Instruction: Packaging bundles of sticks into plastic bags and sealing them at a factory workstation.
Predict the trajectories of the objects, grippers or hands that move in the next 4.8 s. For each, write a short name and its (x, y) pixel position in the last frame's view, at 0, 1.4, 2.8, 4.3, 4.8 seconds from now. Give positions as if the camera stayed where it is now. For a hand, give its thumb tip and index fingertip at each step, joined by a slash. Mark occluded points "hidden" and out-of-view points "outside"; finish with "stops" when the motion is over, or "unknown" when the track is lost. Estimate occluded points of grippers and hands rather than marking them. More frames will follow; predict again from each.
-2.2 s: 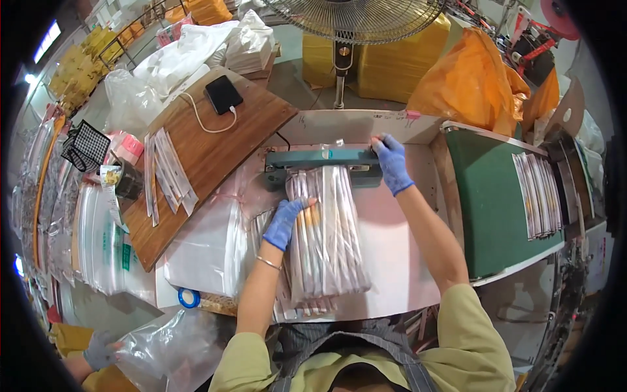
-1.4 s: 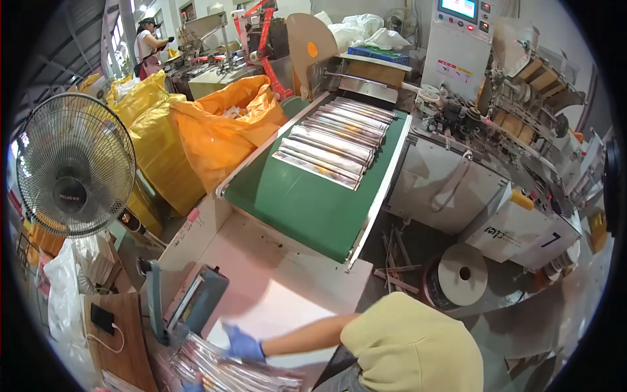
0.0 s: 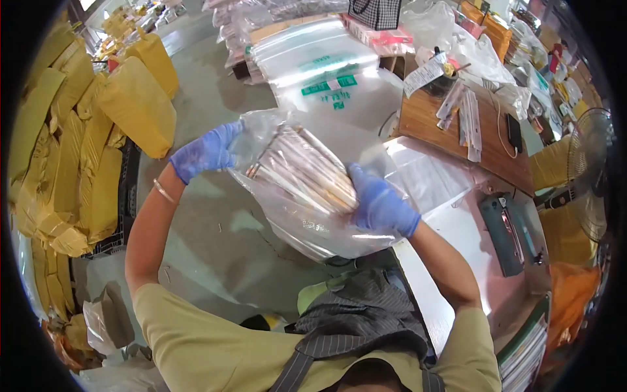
bundle of paper-wrapped sticks: outside outside (516, 346) (526, 314) (466, 332)
small clear plastic bag: (426, 178) (441, 185) (456, 214) stops
left hand: (239, 161)/(252, 123) (443, 186)/(453, 173) (497, 302)/(501, 287) (498, 327)/(533, 293) (485, 306)/(478, 313)
right hand: (340, 212)/(341, 166) (446, 243)/(450, 245) (519, 371)/(520, 372) (503, 328)/(535, 311) (494, 309)/(495, 292)

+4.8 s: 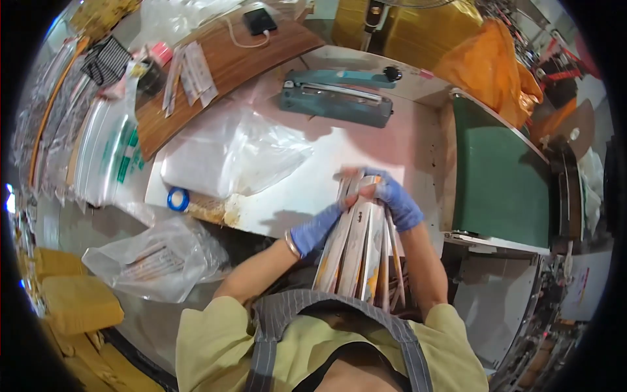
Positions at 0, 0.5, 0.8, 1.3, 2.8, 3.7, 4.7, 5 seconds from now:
bundle of paper-wrapped sticks: (359, 240) (299, 250) (290, 246) (342, 245) (340, 152) (287, 160) (304, 158) (304, 158)
small clear plastic bag: (255, 152) (258, 157) (240, 176) (342, 222) (341, 147) (292, 153) (305, 154) (305, 154)
small clear plastic bag: hidden hidden hidden hidden (212, 148) (212, 148) (267, 139) (269, 150)
left hand: (355, 195)/(370, 199) (257, 190)/(262, 169) (258, 228)/(263, 215) (301, 272)/(303, 262) (338, 123)/(334, 120) (245, 156)/(242, 154) (264, 179)/(268, 153) (317, 223)/(326, 207)
right hand: (365, 191)/(353, 173) (283, 195)/(273, 193) (282, 175)/(277, 167) (383, 275)/(366, 265) (390, 70)/(388, 68) (283, 179)/(292, 159) (298, 120)/(311, 86) (361, 172)/(370, 155)

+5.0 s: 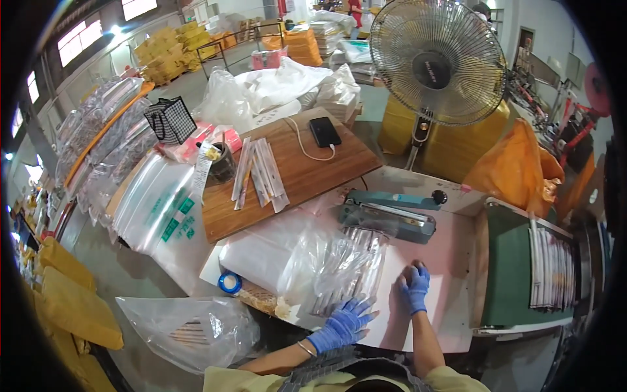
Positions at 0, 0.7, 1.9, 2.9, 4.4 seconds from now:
bundle of paper-wrapped sticks: (552, 267) (552, 267) (552, 267) (526, 267) (448, 271)
left hand: (361, 322)/(371, 310) (406, 264)/(400, 244) (410, 253)/(411, 234) (442, 269)/(438, 253) (465, 252)/(434, 239)
right hand: (404, 279)/(414, 265) (420, 333)/(429, 326) (422, 333)/(434, 323) (546, 277)/(549, 270) (467, 250)/(470, 251)

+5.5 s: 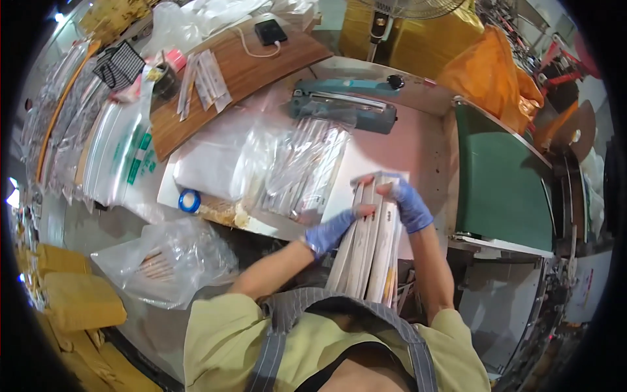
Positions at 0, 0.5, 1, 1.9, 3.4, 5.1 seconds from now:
teal heat sealer arm: (348, 86) (348, 86) (348, 86) (348, 86) (339, 96) (350, 85)
bundle of paper-wrapped sticks: (307, 169) (307, 169) (307, 169) (307, 169) (307, 169) (124, 251)
small clear plastic bag: (310, 162) (310, 162) (310, 162) (310, 162) (310, 162) (120, 245)
bundle of paper-wrapped sticks: (370, 240) (318, 254) (344, 245) (377, 168) (333, 151) (86, 264)
small clear plastic bag: (279, 157) (265, 166) (318, 176) (385, 158) (336, 146) (88, 241)
left hand: (371, 209)/(379, 209) (276, 180)/(276, 163) (316, 218)/(329, 220) (366, 114)/(365, 113) (337, 131)/(337, 135) (114, 266)/(100, 245)
right hand: (382, 191)/(371, 181) (312, 191)/(304, 191) (360, 194)/(341, 185) (423, 159)/(441, 135) (391, 89)/(391, 89) (118, 243)/(106, 209)

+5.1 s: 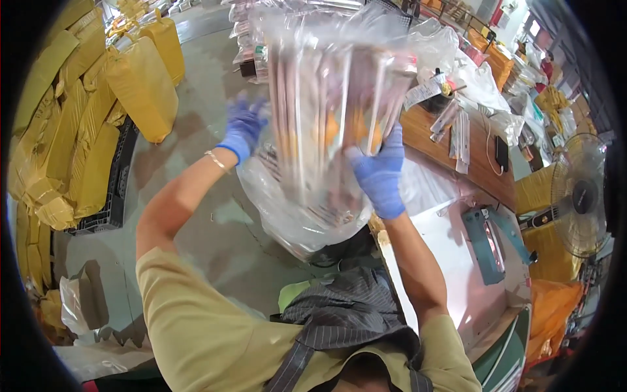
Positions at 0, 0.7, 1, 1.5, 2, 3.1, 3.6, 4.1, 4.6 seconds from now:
large translucent plastic sack: (299, 216) (308, 210) (309, 207) (301, 177) (294, 170) hidden hidden (310, 179) (310, 179)
bundle of paper-wrapped sticks: (318, 147) (308, 209) (292, 223) hidden hidden hidden hidden hidden hidden
small clear plastic bag: (318, 137) (306, 204) (290, 220) hidden hidden hidden hidden hidden hidden
bundle of paper-wrapped sticks: (333, 118) (315, 187) (301, 204) hidden hidden hidden hidden hidden hidden
small clear plastic bag: (333, 103) (312, 181) (299, 201) hidden hidden hidden hidden hidden hidden
bundle of paper-wrapped sticks: (509, 377) (509, 377) (509, 377) (509, 377) (509, 377) (501, 369) (503, 368) (502, 321) (487, 308)
left hand: (254, 125)/(266, 98) (260, 187)/(280, 141) (250, 169)/(266, 134) (253, 100)/(254, 99) (250, 100)/(251, 95) (468, 314)/(477, 303) (468, 315)/(473, 302) (496, 289)/(488, 286) (479, 298)/(476, 290)
right hand: (346, 145)/(372, 114) (342, 202)/(352, 165) (305, 185)/(316, 167) (369, 190)/(359, 188) (363, 196)/(361, 181) outside outside (508, 309)/(509, 318) (483, 299)/(475, 295)

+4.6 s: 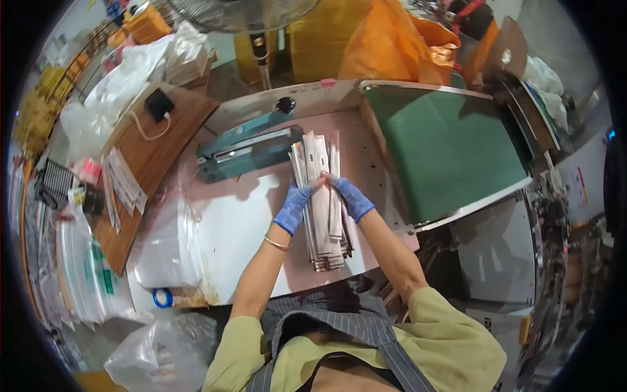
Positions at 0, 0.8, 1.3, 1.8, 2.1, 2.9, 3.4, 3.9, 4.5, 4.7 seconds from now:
bundle of paper-wrapped sticks: (321, 201) (262, 298) (247, 324) (226, 331) (219, 334) (256, 342) (302, 303) (255, 277) (275, 247) (285, 212)
small clear plastic bag: (168, 243) (168, 243) (172, 247) (192, 253) (184, 251) (201, 251) (301, 256) (277, 216) (296, 220) (302, 199)
left hand: (321, 178)/(315, 169) (282, 247)/(295, 222) (168, 254)/(166, 256) (180, 264)/(182, 267) (216, 263)/(216, 264) (232, 299)/(226, 273) (297, 323)/(318, 314) (202, 175)/(194, 160) (330, 253)/(287, 197) (305, 195)/(295, 181)
right hand: (325, 172)/(318, 177) (272, 235)/(256, 205) (251, 254)/(249, 258) (225, 260)/(229, 268) (218, 263)/(223, 272) (222, 268)/(214, 261) (346, 292)/(336, 290) (344, 205)/(342, 200) (295, 189)/(278, 174) (306, 87)/(310, 90)

